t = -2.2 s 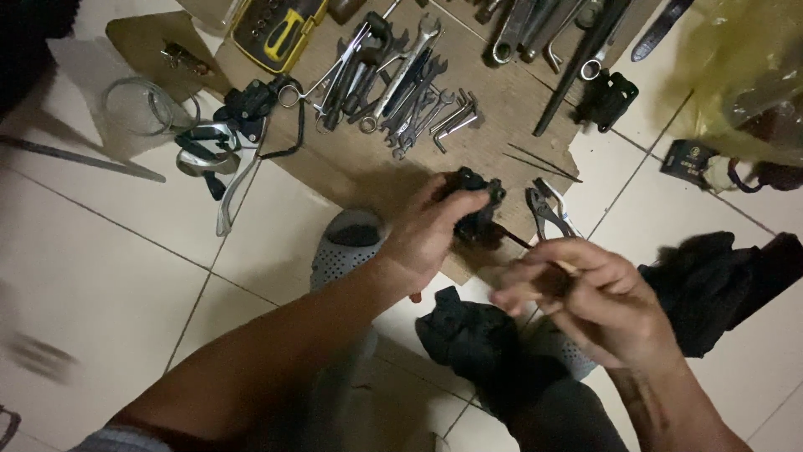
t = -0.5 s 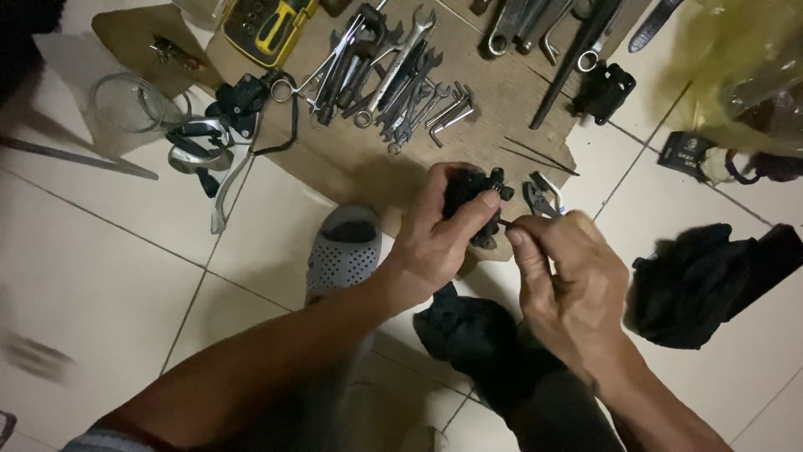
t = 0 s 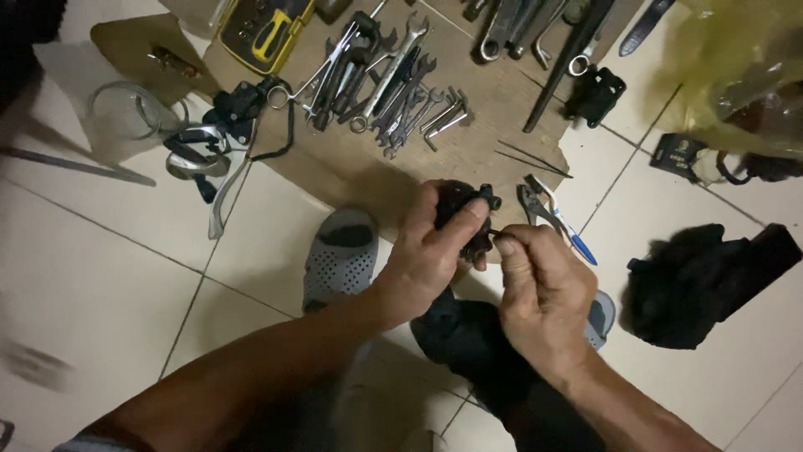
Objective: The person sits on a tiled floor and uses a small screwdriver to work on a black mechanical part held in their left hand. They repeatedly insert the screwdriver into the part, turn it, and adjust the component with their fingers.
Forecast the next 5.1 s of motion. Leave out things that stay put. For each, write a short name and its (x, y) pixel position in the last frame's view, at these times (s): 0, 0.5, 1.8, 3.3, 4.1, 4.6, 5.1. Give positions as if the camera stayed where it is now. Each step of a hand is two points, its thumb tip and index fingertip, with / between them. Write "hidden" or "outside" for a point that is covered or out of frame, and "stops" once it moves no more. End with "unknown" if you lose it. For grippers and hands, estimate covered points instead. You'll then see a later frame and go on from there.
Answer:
black brake caliper body: (467, 218) (469, 246) (437, 197) (439, 205) (434, 193) (447, 200) (449, 202)
dark L-shaped hex key: (497, 235) (495, 254) (486, 223) (486, 224) (473, 218) (482, 213) (488, 217)
left hand: (474, 205)/(467, 207) (484, 226)/(483, 236) (452, 182)/(445, 196) (456, 202)/(445, 206) (439, 176)/(444, 184) (453, 183)/(461, 179) (463, 196)/(470, 190)
right hand: (510, 232)/(497, 239) (506, 268)/(502, 259) (486, 272)/(480, 260) (506, 204)/(513, 183) (466, 246)/(483, 209) (466, 227)/(469, 205) (464, 230)/(471, 207)

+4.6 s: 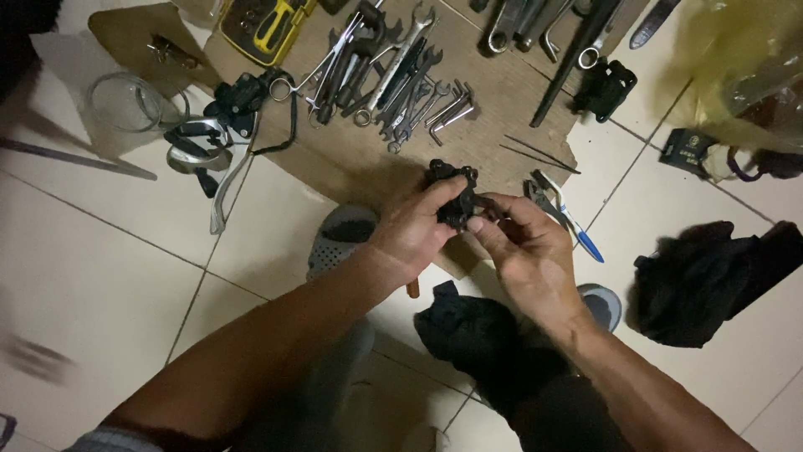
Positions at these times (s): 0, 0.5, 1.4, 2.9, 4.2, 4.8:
black brake caliper body: (453, 195) (455, 196) (455, 212) (461, 218) (461, 204) (461, 205)
dark L-shaped hex key: (489, 208) (496, 212) (496, 228) (515, 237) hidden hidden
left hand: (460, 177)/(467, 173) (469, 191)/(476, 184) (464, 211)/(460, 203) (464, 222)/(464, 193) (471, 207)/(468, 175) (473, 214)/(466, 179)
right hand: (472, 222)/(476, 199) (471, 225)/(479, 202) (473, 236)/(478, 218) (492, 229)/(482, 219) (482, 216)/(488, 210) (484, 218)/(490, 208)

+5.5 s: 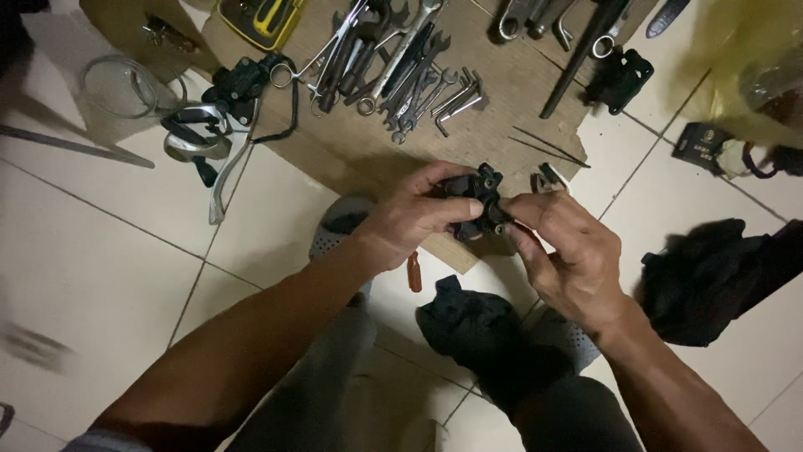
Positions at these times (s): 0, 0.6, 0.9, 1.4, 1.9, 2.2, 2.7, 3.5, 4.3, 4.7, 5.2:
black brake caliper body: (474, 203) (478, 202) (477, 200) (480, 196) (483, 196) (486, 199) (489, 202) (485, 207) (488, 211) stops
small black bolt: (496, 208) (500, 207) (518, 212) hidden hidden hidden hidden hidden hidden hidden hidden
black caliper lever arm: (489, 211) (494, 208) (493, 205) (494, 200) (496, 200) (498, 205) (505, 209) (499, 212) (501, 216) stops
left hand: (482, 208)/(479, 175) (487, 207)/(485, 178) (483, 203)/(483, 176) (486, 200)/(487, 169) (487, 202)/(488, 168) (491, 205)/(493, 172) (499, 212)/(501, 179) (496, 205)/(503, 182) (494, 207)/(508, 178) stops
right hand: (500, 226)/(498, 208) (510, 219)/(503, 203) (524, 216)/(533, 187) (510, 224)/(507, 221) (532, 207)/(534, 195) (511, 212)/(517, 201) (507, 210)/(514, 199) (500, 220)/(509, 198) (503, 222)/(507, 211) stops

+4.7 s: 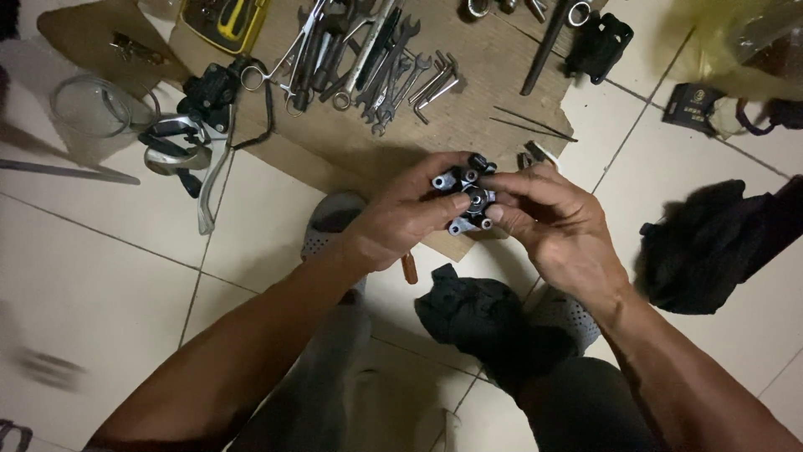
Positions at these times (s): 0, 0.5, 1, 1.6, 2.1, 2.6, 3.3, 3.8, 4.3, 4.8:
black brake caliper body: (467, 195) (464, 198) (463, 200) (463, 201) (466, 210) (465, 210) (465, 209) (461, 210) (458, 211) (464, 207)
black caliper lever arm: (481, 200) (480, 201) (478, 204) (479, 205) (481, 212) (480, 214) (489, 208) (487, 205) (500, 197) (497, 206)
left hand: (464, 198)/(478, 161) (468, 195)/(478, 161) (464, 196)/(475, 171) (468, 200)/(476, 175) (465, 200)/(468, 188) (465, 200)/(465, 184) (472, 208)/(476, 181) (477, 214)/(470, 180) (463, 211)/(462, 172) (468, 218)/(469, 171)
right hand: (487, 209)/(483, 187) (484, 208)/(478, 189) (487, 210)/(477, 191) (491, 207)/(478, 187) (481, 219)/(474, 202) (487, 219)/(479, 207) (492, 220)/(479, 201) (497, 204)/(479, 192) (521, 201)/(510, 189) (507, 217)/(498, 211)

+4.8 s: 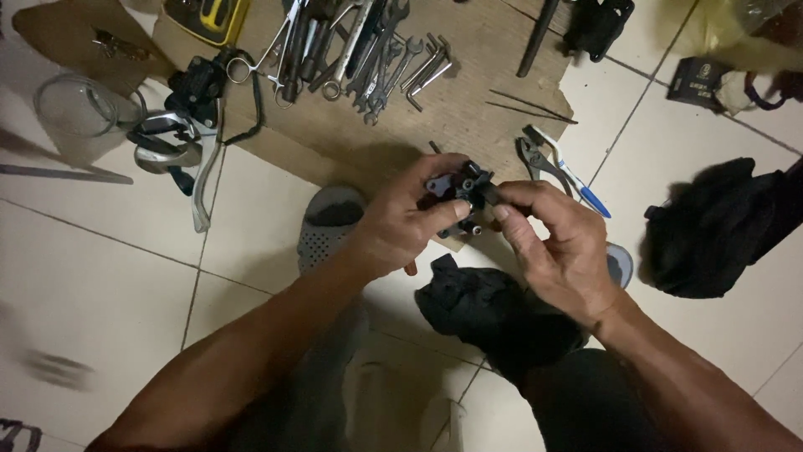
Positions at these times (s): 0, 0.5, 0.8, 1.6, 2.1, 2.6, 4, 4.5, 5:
left hand: (461, 208)/(462, 159) (459, 203)/(456, 150) (463, 198)/(455, 145) (469, 206)/(471, 150) (468, 208)/(465, 160) (472, 230)/(472, 185) (467, 220)/(470, 194) (460, 229)/(467, 205) (473, 230)/(479, 208)
right hand: (500, 206)/(491, 200) (507, 198)/(505, 183) (492, 200)/(495, 187) (489, 207)/(502, 188) (483, 214)/(496, 196) (485, 218)/(495, 205) (478, 218)/(485, 210) (472, 226)/(483, 215) (476, 226)/(483, 217)

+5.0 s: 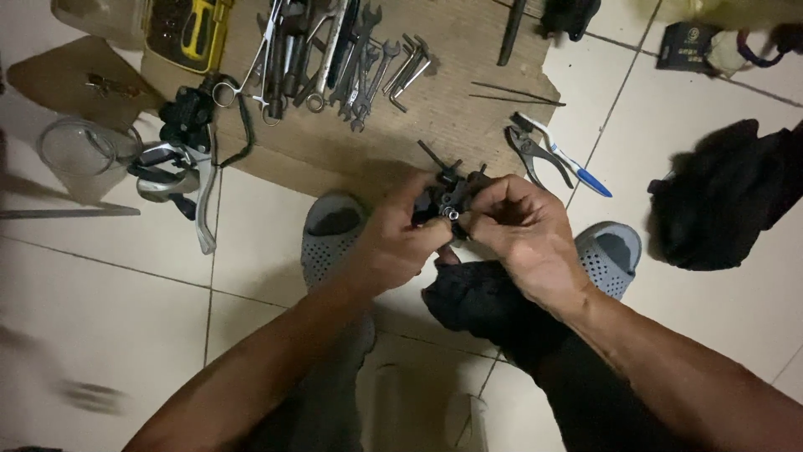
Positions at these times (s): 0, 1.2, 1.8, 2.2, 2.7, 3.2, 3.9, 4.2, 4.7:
black brake caliper body: (447, 205) (443, 186) stops
black caliper lever arm: (477, 185) (486, 185) (488, 194) (476, 201) (474, 197) stops
left hand: (459, 225)/(464, 202) (447, 195)/(453, 162) (454, 197)/(472, 176) (457, 198)/(470, 175) (463, 200)/(471, 172) (461, 200)/(467, 164) (459, 203)/(466, 173) (459, 200)/(464, 168) (456, 196)/(462, 170)
right hand: (464, 221)/(469, 211) (488, 204)/(493, 165) (497, 205)/(491, 174) (492, 201)/(479, 173) (487, 198)/(480, 175) (480, 218)/(474, 188) (473, 227)/(476, 194) (471, 224)/(478, 191) (478, 217)/(473, 183)

